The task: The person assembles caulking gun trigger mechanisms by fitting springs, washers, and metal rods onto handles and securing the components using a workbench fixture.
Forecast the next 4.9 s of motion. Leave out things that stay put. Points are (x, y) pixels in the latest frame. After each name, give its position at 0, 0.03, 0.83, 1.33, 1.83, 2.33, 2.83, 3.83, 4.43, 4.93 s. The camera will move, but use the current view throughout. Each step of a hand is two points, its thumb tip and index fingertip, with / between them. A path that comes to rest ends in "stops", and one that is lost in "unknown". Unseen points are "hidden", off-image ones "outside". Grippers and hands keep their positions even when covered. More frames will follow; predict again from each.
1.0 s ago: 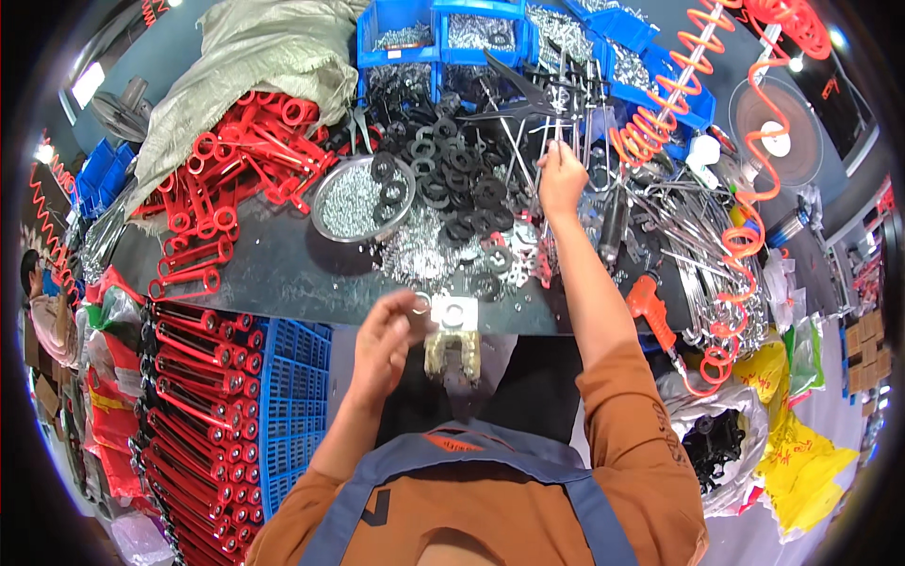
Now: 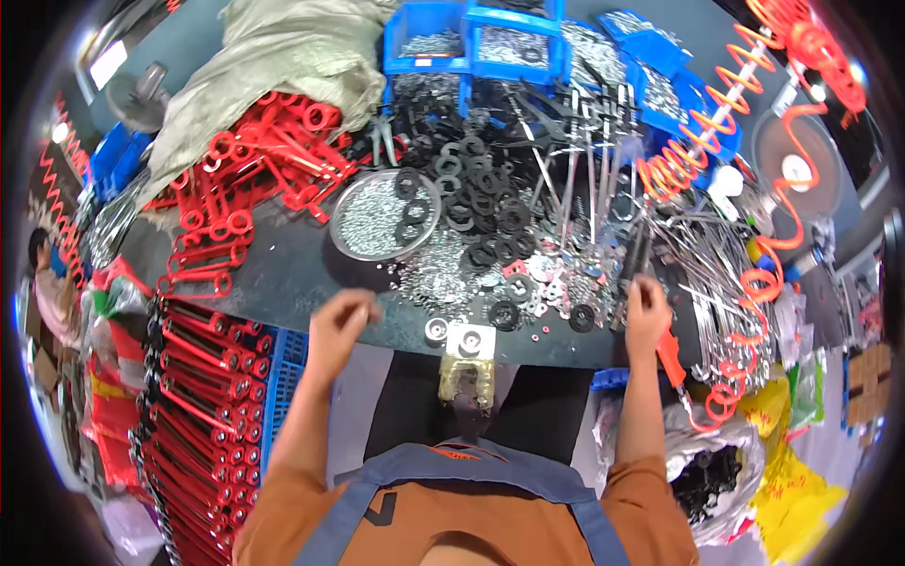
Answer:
black trigger handle: hidden hidden (376, 102) (331, 93) (478, 390) (438, 409) (476, 415) (402, 398) (462, 415) (460, 427)
small metal spring: hidden hidden hidden hidden hidden hidden (490, 377) (402, 362) (474, 374) hidden
flat silver release plate: hidden hidden hidden hidden hidden hidden hidden (655, 282) (575, 356) (472, 390)
left hand: (366, 309)/(371, 302) (369, 280)/(373, 271) (361, 122)/(357, 102) (339, 127)/(335, 130) (442, 396)/(451, 376) (434, 400)/(439, 352) (474, 391)/(469, 364) (399, 367)/(395, 358) (464, 375)/(460, 366) (466, 390)/(464, 373)
right hand: (633, 286)/(634, 281) (630, 294)/(630, 289) (606, 313)/(605, 308) (522, 329)/(521, 321) (499, 420)/(502, 389) (508, 332)/(498, 324) (498, 387)/(503, 377) (661, 291)/(664, 289) (579, 357)/(582, 353) (480, 432)/(479, 422)

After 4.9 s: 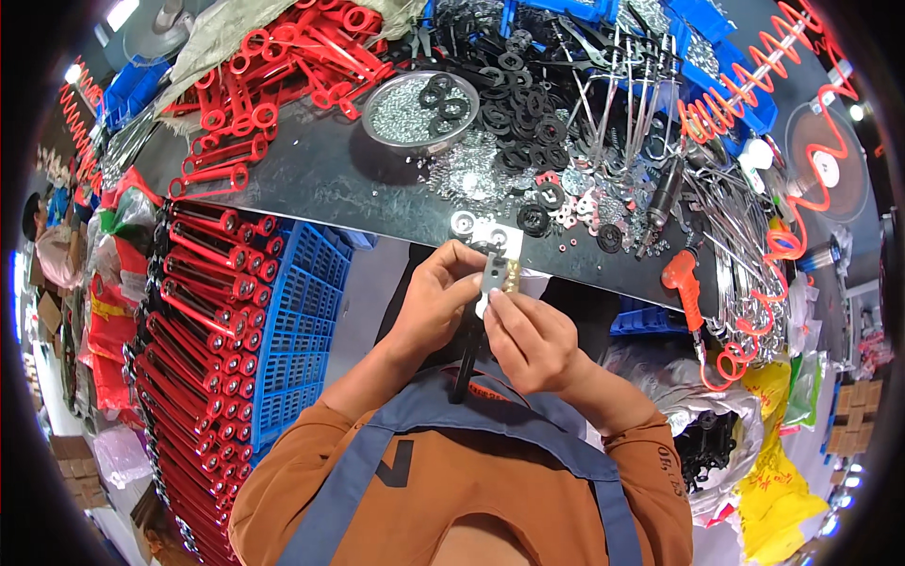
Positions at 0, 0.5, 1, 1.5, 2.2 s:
black trigger handle: (474, 323) (455, 299) (478, 317) (474, 324) (428, 232)
flat silver release plate: (492, 279) (467, 254) (494, 273) (502, 274) (451, 234)
hooked steel push rod: hidden hidden hidden (722, 299) (532, 292)
left hand: (485, 281)/(484, 264) (465, 277)/(462, 226) (489, 297)/(487, 248) (491, 303)/(495, 250) (450, 257)/(438, 214)
right hand: (497, 325)/(498, 310) (726, 262)/(731, 250) (761, 292)/(764, 290) (713, 302)/(708, 303) (596, 353)/(571, 324)

